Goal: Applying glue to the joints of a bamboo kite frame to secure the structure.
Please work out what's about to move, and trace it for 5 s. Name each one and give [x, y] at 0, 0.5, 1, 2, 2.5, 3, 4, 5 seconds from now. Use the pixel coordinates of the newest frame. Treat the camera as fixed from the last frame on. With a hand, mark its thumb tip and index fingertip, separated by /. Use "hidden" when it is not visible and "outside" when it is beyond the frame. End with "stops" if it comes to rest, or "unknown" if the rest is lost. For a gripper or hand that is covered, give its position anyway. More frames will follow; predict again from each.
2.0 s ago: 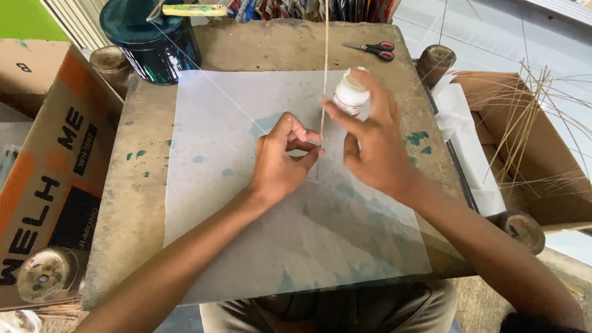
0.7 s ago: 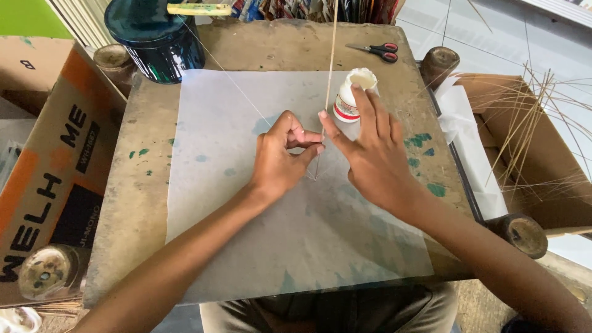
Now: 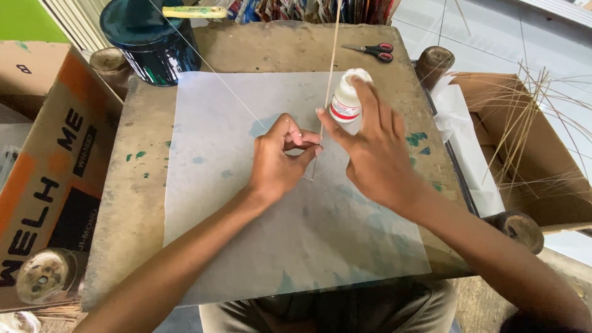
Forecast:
bamboo kite frame with string: [332, 60] [336, 59] [332, 59] [347, 50] [353, 49] [338, 53] [329, 53] [323, 56]
left hand: [314, 150]/[296, 144] [315, 150]/[296, 145] [316, 149]/[295, 144] [321, 141]/[299, 142] [336, 161]/[332, 141] [333, 155]/[328, 136] [325, 150]/[322, 133] [322, 147]/[319, 129]
right hand: [363, 149]/[317, 110] [385, 81]/[337, 20] [361, 156]/[316, 124] [337, 118]/[363, 71] [341, 113]/[364, 73] [363, 133]/[332, 113] [361, 139]/[321, 124] [362, 128]/[328, 120]

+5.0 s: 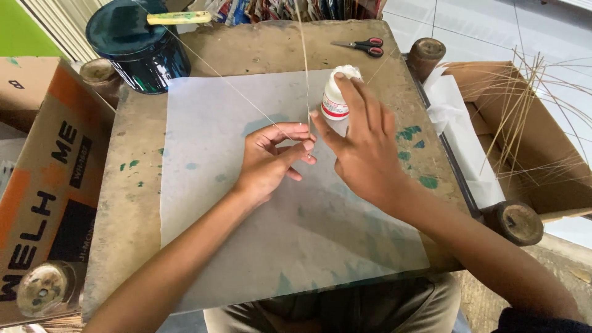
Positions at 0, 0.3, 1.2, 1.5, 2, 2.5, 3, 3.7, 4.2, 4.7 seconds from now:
bamboo kite frame with string: [305, 54] [310, 53] [307, 54] [308, 55] [307, 55] [305, 54] [310, 54] [305, 54] [306, 54] [320, 56]
left hand: [311, 145]/[307, 128] [312, 143]/[310, 129] [317, 146]/[315, 133] [317, 147]/[315, 133] [316, 147]/[316, 133] [313, 143]/[311, 128] [315, 144]/[314, 129] [311, 141]/[310, 130] [309, 140]/[294, 131] [318, 148]/[303, 138]
right hand: [349, 124]/[314, 118] [349, 116]/[303, 97] [387, 75]/[348, 48] [366, 76]/[332, 52] [347, 78]/[327, 47] [379, 88]/[348, 47] [387, 94]/[326, 57] [341, 170]/[306, 131] [332, 164]/[303, 132] [349, 104]/[352, 77]

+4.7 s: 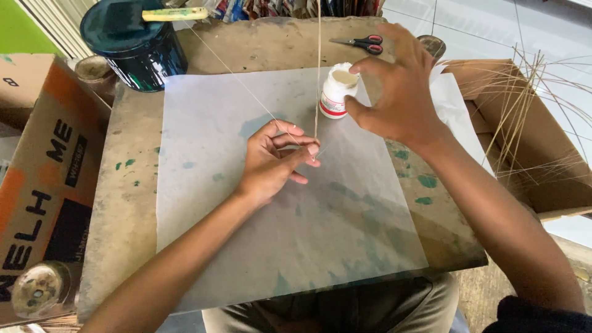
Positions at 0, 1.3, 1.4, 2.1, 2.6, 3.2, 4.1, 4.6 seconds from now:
left hand: [316, 147]/[301, 137] [319, 151]/[305, 141] [319, 151]/[305, 141] [323, 157]/[305, 142] [320, 160]/[308, 142] [317, 156]/[302, 140] stops
right hand: [348, 103]/[351, 76] [342, 101]/[359, 75] [341, 102]/[359, 76] [329, 151]/[322, 131] [333, 147]/[317, 133] [339, 150]/[316, 129] [339, 154]/[319, 128] [341, 175]/[317, 151]

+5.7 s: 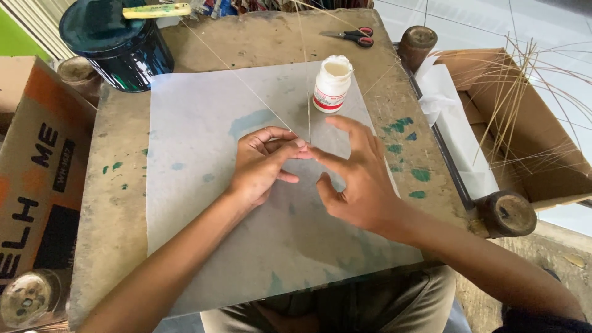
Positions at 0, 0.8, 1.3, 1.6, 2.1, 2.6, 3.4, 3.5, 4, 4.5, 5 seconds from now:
right hand: [327, 177]/[305, 155] [328, 173]/[311, 145] [328, 174]/[310, 154] [330, 166]/[313, 140] [329, 162]/[313, 136] [328, 153]/[310, 133] [340, 128]/[313, 96] [339, 129]/[310, 94] [336, 136]/[317, 107] [348, 86]/[350, 62] [348, 87]/[350, 65]

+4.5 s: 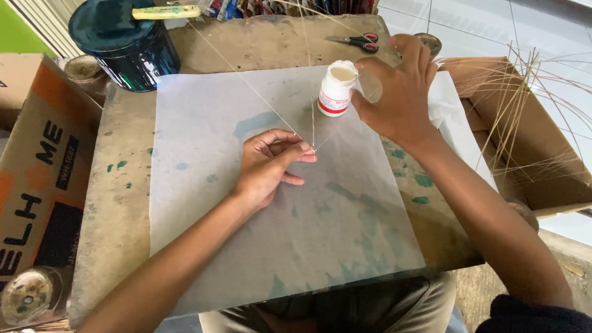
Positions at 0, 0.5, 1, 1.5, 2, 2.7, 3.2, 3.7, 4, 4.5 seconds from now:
right hand: [353, 91]/[356, 67] [353, 92]/[356, 70] [355, 96]/[355, 57] [355, 103]/[349, 66] [356, 96]/[348, 59] [334, 147]/[312, 119] [329, 143]/[311, 108] [341, 159]/[313, 134] [339, 148]/[313, 121] [339, 135]/[313, 111]

